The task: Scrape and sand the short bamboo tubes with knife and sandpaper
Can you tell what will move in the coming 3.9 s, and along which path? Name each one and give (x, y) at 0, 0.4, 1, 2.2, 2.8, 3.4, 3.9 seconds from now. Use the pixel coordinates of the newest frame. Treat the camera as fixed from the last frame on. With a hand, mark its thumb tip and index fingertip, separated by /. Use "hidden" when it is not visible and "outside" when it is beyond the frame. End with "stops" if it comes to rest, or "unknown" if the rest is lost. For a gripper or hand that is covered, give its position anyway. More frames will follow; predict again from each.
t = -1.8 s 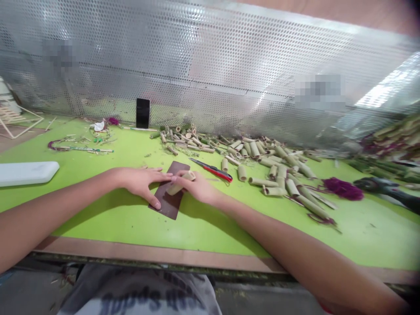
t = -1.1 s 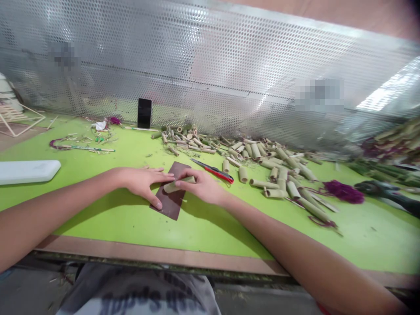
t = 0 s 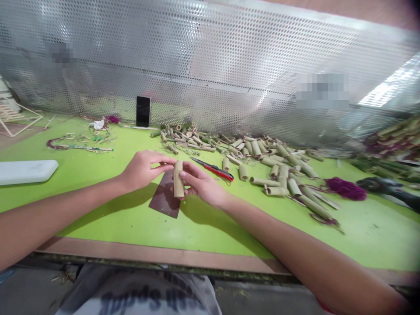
short pale green bamboo tube: (178, 179) (178, 179) (178, 177) (180, 172) (179, 174) (176, 173) (182, 168)
left hand: (174, 165)/(177, 165) (174, 164)/(176, 163) (173, 165)/(175, 165) (178, 170)/(175, 169) (176, 172)/(175, 175) (174, 162)/(171, 167) (125, 134)/(127, 130)
right hand: (178, 172)/(174, 167) (177, 172)/(174, 166) (177, 173)/(176, 165) (179, 178)/(179, 165) (177, 181)/(173, 169) (178, 173)/(183, 165) (182, 172)/(185, 163)

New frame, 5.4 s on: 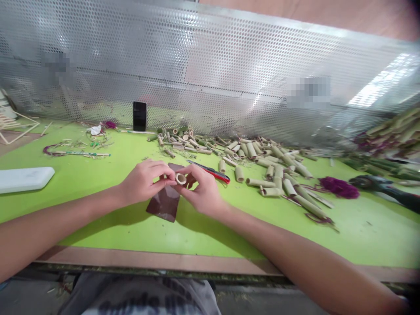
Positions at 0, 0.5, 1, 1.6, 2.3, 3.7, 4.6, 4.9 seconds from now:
short pale green bamboo tube: (180, 179) (176, 174) (176, 173) (176, 175) (177, 181) (172, 190) (173, 186) (171, 191)
left hand: (177, 181)/(173, 182) (165, 165)/(167, 160) (172, 172)/(170, 173) (162, 172)/(157, 161) (172, 181)/(170, 183) (159, 202)/(166, 175) (153, 212)/(166, 174) (152, 213)/(167, 176)
right hand: (174, 184)/(177, 179) (177, 180)/(181, 170) (175, 179)/(184, 169) (174, 178)/(184, 171) (173, 187)/(178, 180) (173, 203)/(162, 186) (168, 196)/(168, 185) (166, 202)/(167, 189)

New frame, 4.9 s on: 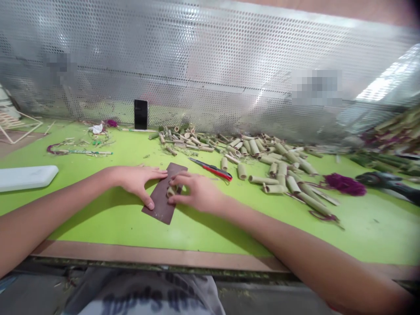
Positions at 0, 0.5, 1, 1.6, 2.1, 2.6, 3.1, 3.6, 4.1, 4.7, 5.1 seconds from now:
short pale green bamboo tube: (173, 188) (171, 199) (177, 178) (176, 181) (166, 213) (176, 177) (167, 200) (172, 188) (164, 205) (164, 201) (173, 182)
right hand: (168, 198)/(169, 185) (173, 209)/(168, 198) (173, 193)/(174, 184) (172, 195)/(173, 186) (170, 215)/(163, 203) (172, 187)/(173, 181) (168, 205)/(162, 194) (170, 196)/(167, 180) (165, 212)/(160, 196) (168, 206)/(159, 192) (167, 198)/(163, 188)

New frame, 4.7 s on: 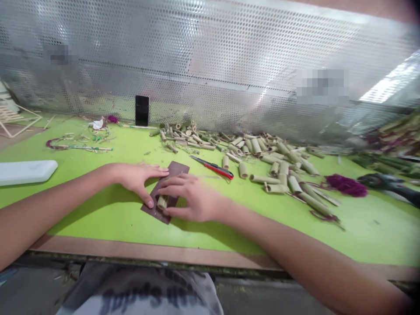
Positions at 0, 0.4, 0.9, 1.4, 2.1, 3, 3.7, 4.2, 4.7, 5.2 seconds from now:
short pale green bamboo tube: (163, 199) (173, 180) (167, 196) (172, 190) (178, 182) (176, 180) (168, 186) (174, 177) (174, 176) (167, 189)
right hand: (167, 204)/(158, 190) (166, 196)/(162, 186) (165, 203)/(162, 199) unknown

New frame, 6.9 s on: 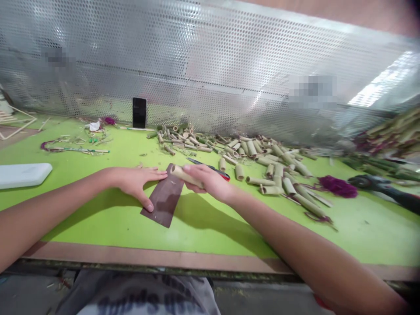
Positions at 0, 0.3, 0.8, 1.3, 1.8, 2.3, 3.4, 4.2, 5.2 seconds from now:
short pale green bamboo tube: (186, 176) (186, 179) (173, 192) (178, 196) (185, 173) (180, 173) (171, 191) (179, 180) (179, 177)
right hand: (179, 170)/(182, 187) (181, 169)/(180, 186) (178, 192)/(167, 185) (180, 197)/(170, 194) (180, 177)/(184, 175) (171, 181)/(178, 181) (165, 193)/(172, 195) (170, 190)/(178, 193) (172, 193)/(175, 192)

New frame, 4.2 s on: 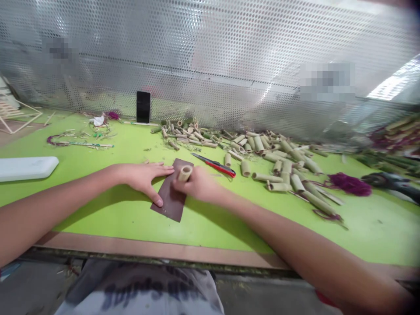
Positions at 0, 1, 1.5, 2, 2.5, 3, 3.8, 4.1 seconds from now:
short pale green bamboo tube: (184, 176) (184, 172) (176, 186) (185, 162) (178, 185) (181, 174) (175, 185) (179, 177)
right hand: (175, 186)/(182, 189) (176, 189)/(180, 187) (173, 190)/(173, 186) (173, 181)/(176, 180) (173, 191)/(177, 192) (175, 185)/(178, 187) (173, 190)/(176, 191) (175, 186)/(177, 186)

